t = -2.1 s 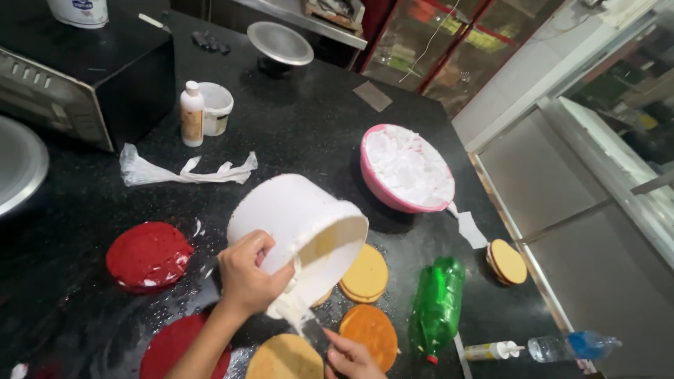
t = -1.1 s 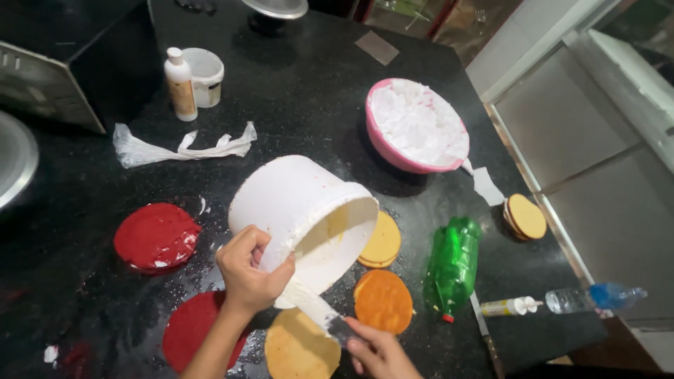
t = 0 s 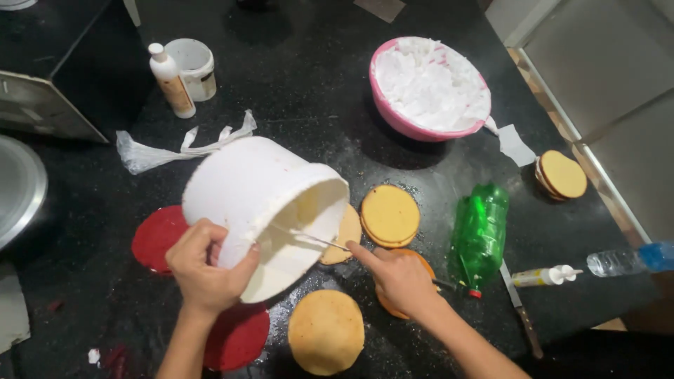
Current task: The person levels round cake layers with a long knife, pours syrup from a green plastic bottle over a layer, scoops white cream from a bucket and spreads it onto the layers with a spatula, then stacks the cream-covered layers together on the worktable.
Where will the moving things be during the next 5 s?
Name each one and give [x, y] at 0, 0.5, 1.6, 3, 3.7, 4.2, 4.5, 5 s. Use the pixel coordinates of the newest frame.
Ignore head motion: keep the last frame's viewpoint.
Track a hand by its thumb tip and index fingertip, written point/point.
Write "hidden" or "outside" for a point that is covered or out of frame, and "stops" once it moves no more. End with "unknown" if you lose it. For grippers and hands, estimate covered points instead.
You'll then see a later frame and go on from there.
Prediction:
white plastic cream bucket: [269, 216] [281, 217] [330, 210] [362, 222] [353, 177] [340, 196] [308, 256] [84, 357]
metal spatula with black handle: [342, 247] [321, 321] [344, 261] [428, 178] [346, 233] [379, 285] [327, 369] [360, 317]
left hand: [251, 242]/[226, 250] [253, 251]/[229, 255] [324, 240]/[305, 240] [347, 193]/[324, 198] [330, 201]/[312, 207] [314, 240]/[298, 251] [296, 316]/[277, 329] outside
right hand: [377, 268]/[356, 243] [340, 339]/[328, 322] [374, 273]/[355, 250] [418, 188]/[395, 166] [349, 277]/[339, 248] [411, 322]/[393, 288] outside/[324, 360] [378, 350]/[378, 329]

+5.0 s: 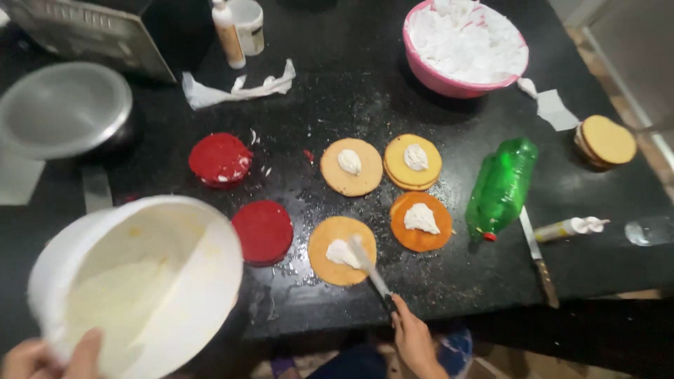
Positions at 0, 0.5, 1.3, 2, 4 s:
white plastic cream bucket: [137, 286] [174, 323] [151, 252] [139, 167] hidden
metal spatula with black handle: [377, 280] [240, 321] [162, 273] [343, 175] [357, 236]
left hand: [100, 333]/[84, 340] [86, 329]/[79, 349] [86, 252]/[64, 270] [127, 203]/[97, 217] unknown
right hand: [394, 311]/[394, 292] [305, 332]/[263, 311] [210, 255]/[215, 249] [290, 168]/[260, 137] [358, 288]/[353, 268]

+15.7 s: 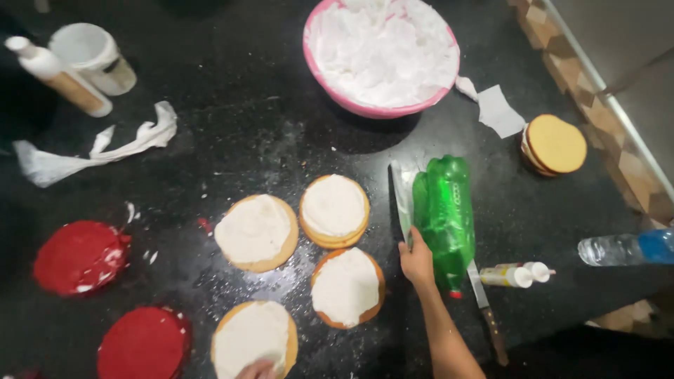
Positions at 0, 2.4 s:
right hand: [401, 241]/[412, 226] [109, 96]/[100, 91]

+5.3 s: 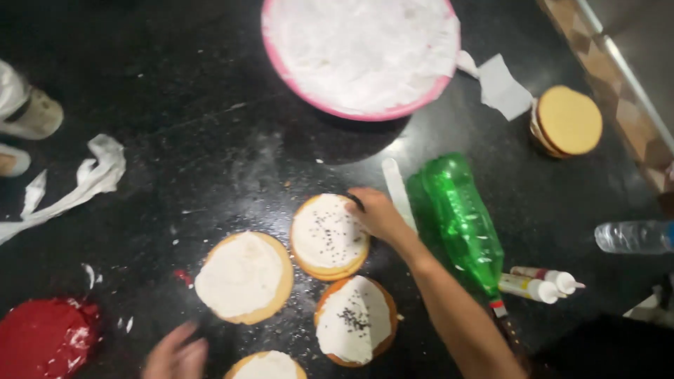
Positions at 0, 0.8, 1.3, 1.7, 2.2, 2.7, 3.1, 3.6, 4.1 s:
yellow round cake layer: [330, 233] [346, 270] [358, 293] [361, 291] hidden hidden hidden hidden hidden
yellow round cake layer with brown edge: hidden [336, 214] [336, 214] [339, 220] [357, 283] [359, 285] [369, 332] stops
pale tan round cake layer: [244, 277] [244, 277] [244, 277] [244, 277] [244, 277] [244, 277] [244, 277] [288, 277] [283, 319]
right hand: [346, 205]/[349, 191] [364, 240]/[348, 235] [373, 253]/[371, 238] [347, 210]/[350, 189] [385, 311]/[373, 301] [366, 304]/[359, 279] [357, 284]/[354, 250] [334, 214]/[337, 203] [328, 243]/[308, 247]

